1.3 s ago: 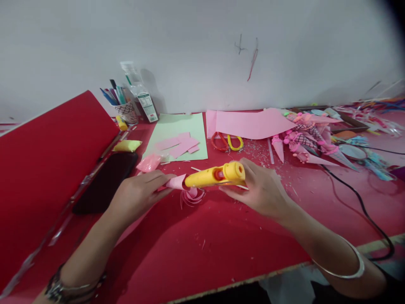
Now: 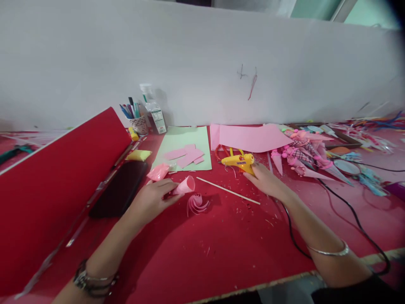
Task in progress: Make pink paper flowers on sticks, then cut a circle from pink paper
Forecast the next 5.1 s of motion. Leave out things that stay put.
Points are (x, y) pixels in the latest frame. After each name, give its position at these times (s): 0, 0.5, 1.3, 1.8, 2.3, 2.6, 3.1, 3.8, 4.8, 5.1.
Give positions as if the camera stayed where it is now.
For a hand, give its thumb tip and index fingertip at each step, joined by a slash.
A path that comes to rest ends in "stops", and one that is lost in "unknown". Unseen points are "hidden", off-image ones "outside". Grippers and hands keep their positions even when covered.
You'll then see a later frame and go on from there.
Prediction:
yellow hot glue gun: (240, 160) (250, 167) (245, 165) stops
pink paper cone: (185, 186) (185, 186) (177, 179) (180, 182) (184, 185) (185, 186) (190, 190) (188, 193) stops
curled pink paper flower center: (198, 203) (198, 203) (198, 203) (196, 207) (204, 202) (206, 195) (204, 183) (199, 186) (200, 189) (200, 190)
left hand: (179, 194)/(175, 195) (179, 194)/(174, 199) (177, 186)/(173, 190) (178, 188)/(175, 192) (181, 192)/(178, 195) (181, 193)/(177, 197) (184, 198)/(181, 200) (184, 199)/(182, 202) stops
right hand: (246, 173)/(244, 168) (261, 179)/(256, 170) (179, 216)/(190, 188) (190, 214)/(190, 196) (198, 206)/(196, 200) (198, 198)/(196, 193) (200, 183)/(199, 173) (195, 187)/(192, 180) (196, 187)/(193, 185) (195, 189)/(193, 188)

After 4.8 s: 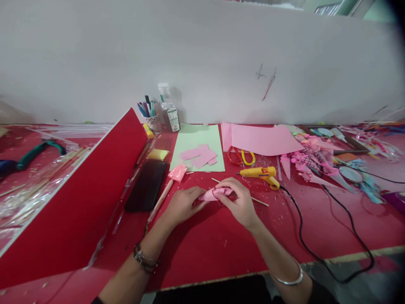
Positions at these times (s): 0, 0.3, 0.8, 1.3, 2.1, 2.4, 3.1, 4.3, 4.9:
curled pink paper flower center: (221, 193) (220, 193) (219, 193) (218, 196) (219, 196) (220, 196) (217, 198) (205, 186) (207, 189)
left hand: (205, 201)/(204, 198) (204, 201)/(203, 199) (204, 200)/(205, 197) (206, 204)/(207, 202) (207, 204)/(204, 204) (208, 205)/(205, 205) (209, 205)/(211, 202) (213, 206)/(210, 208) (214, 204)/(214, 206)
right hand: (219, 193)/(216, 190) (218, 194)/(216, 193) (220, 194)/(215, 188) (218, 195)/(212, 195) (217, 195)/(214, 194) (217, 197)/(214, 198) (215, 206)/(211, 187) (208, 209)/(209, 181) (209, 201)/(207, 194)

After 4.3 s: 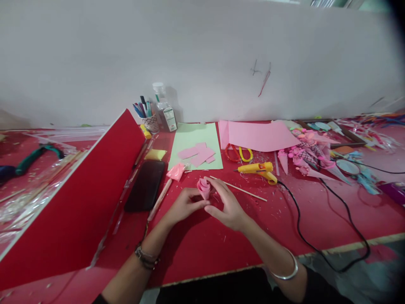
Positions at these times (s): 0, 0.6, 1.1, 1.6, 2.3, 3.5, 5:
pink paper cone: (205, 193) (208, 193) (207, 195) (205, 194) (209, 184) (201, 191) (196, 185)
curled pink paper flower center: (202, 184) (205, 187) (204, 183) (201, 182) (204, 175) (192, 186) (185, 175)
left hand: (211, 203)/(208, 205) (212, 201)/(212, 203) (213, 208)/(214, 215) (214, 211)/(215, 219) (199, 191)/(195, 172) (187, 181)/(193, 181) (206, 189)/(203, 195)
right hand: (206, 206)/(206, 178) (207, 198)/(204, 191) (207, 204)/(200, 199) (207, 205)/(203, 204) (210, 192)/(207, 188) (204, 200)/(208, 205) (206, 198)/(205, 204)

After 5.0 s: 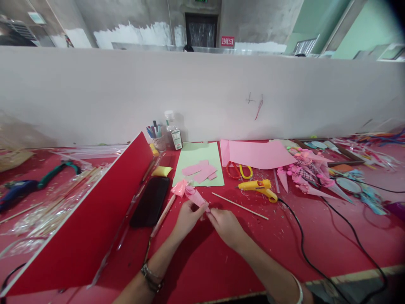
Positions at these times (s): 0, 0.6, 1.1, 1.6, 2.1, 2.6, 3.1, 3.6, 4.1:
pink paper cone: (199, 200) (200, 197) (200, 199) (200, 204) (203, 204) (205, 213) (204, 213) (206, 211) (211, 217)
curled pink paper flower center: (190, 191) (194, 187) (193, 190) (196, 193) (204, 198) (211, 208) (210, 209) (215, 207) (215, 208)
left hand: (209, 205)/(206, 211) (208, 204)/(209, 206) (209, 207)/(208, 209) (202, 201)/(203, 207) (207, 207)/(207, 199) (214, 217)/(210, 216) (213, 215)/(210, 216) (213, 218)/(211, 213) (215, 226)/(213, 228)
right hand: (209, 214)/(208, 221) (207, 212)/(200, 225) (207, 211)/(206, 220) (205, 217)/(206, 228) (215, 212)/(217, 188) (215, 211)/(209, 200) (215, 209)/(207, 204) (210, 216)/(211, 196) (214, 221)/(211, 200)

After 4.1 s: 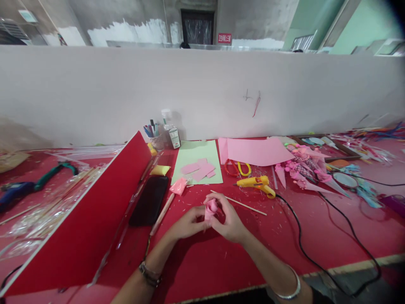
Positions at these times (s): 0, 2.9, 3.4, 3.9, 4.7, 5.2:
pink paper cone: (209, 215) (213, 212) (211, 209) (222, 215) (219, 228) (219, 228)
curled pink paper flower center: (213, 205) (206, 194) (206, 192) (219, 197) (222, 202) hidden
plastic bag of pink clay: (178, 186) (178, 186) (178, 186) (178, 186) (179, 183) (209, 198)
left hand: (213, 223)/(212, 225) (216, 215)/(215, 219) (217, 213)/(216, 215) (224, 219)/(216, 233) (187, 186)/(178, 181) (213, 204)/(208, 192)

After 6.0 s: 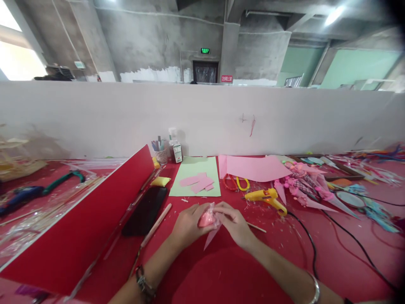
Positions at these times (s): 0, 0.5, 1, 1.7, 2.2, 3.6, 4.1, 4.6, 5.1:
plastic bag of pink clay: (208, 219) (209, 220) (207, 219) (210, 222) (210, 223) (184, 203) stops
small lump of pink clay: hidden hidden hidden hidden (216, 221) (221, 207) (216, 221) (211, 224) (211, 224)
left hand: (213, 225)/(210, 206) (209, 221)/(208, 198) (210, 223)/(209, 198) (207, 221)/(213, 202) (210, 220)/(213, 203) (207, 217)/(209, 201) (216, 223)/(219, 216) (216, 224)/(218, 224) (215, 224)/(213, 232)
right hand: (216, 213)/(209, 212) (211, 231)/(205, 218) (210, 222)/(204, 217) (210, 228)/(209, 227) (215, 222)/(213, 230) (219, 210)/(212, 200) (214, 221)/(208, 218) (211, 230)/(205, 222) (212, 230)/(209, 228)

